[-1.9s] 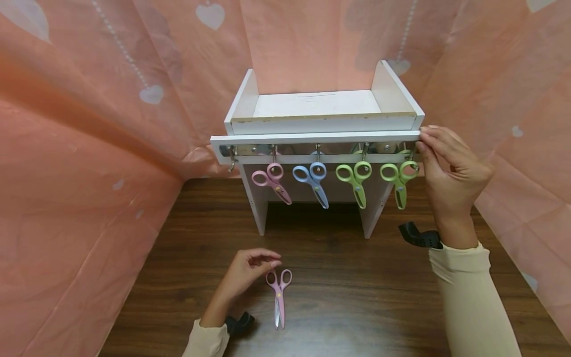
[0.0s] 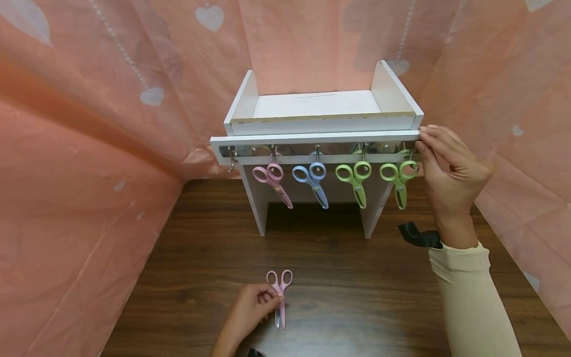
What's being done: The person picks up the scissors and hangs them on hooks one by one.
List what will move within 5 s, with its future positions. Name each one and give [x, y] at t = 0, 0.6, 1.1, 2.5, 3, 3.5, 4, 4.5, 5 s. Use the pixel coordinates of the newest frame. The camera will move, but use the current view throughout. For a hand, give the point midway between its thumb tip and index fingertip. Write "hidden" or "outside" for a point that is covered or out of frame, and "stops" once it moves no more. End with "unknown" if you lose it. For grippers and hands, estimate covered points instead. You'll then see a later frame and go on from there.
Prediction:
pink scissors: [280, 295] [280, 295] [280, 295] [279, 285] [280, 283] [280, 281] [276, 274] [271, 267] [266, 261]
left hand: [287, 302] [286, 307] [285, 311] [280, 303] [282, 299] [282, 296] [279, 289] [277, 281] [273, 275]

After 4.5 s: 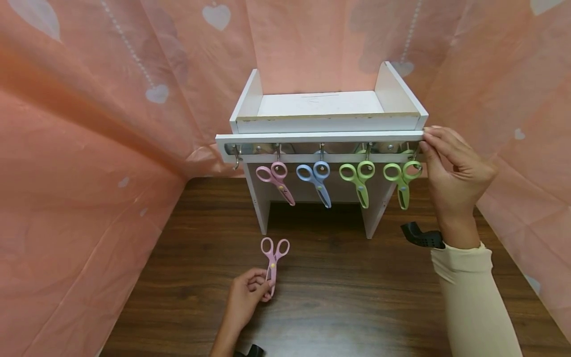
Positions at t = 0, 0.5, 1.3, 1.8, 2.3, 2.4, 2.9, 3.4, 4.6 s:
pink scissors: [273, 265] [268, 259] [260, 250] [256, 242] [254, 237] [253, 236] [247, 231] [243, 225] [236, 212]
left hand: [278, 279] [275, 273] [268, 265] [264, 258] [262, 252] [261, 251] [256, 245] [252, 240] [248, 225]

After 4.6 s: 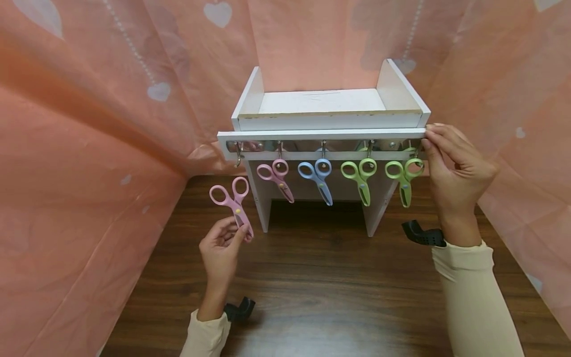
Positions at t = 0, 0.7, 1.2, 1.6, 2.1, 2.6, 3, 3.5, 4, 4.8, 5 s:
pink scissors: [237, 209] [233, 202] [230, 195] [231, 190] [234, 189] [236, 190] [237, 191] [237, 189] [237, 190] [233, 185] [233, 186]
left hand: [249, 222] [246, 215] [243, 209] [244, 205] [246, 203] [248, 203] [249, 202] [255, 201] [257, 199] [253, 196] [254, 195]

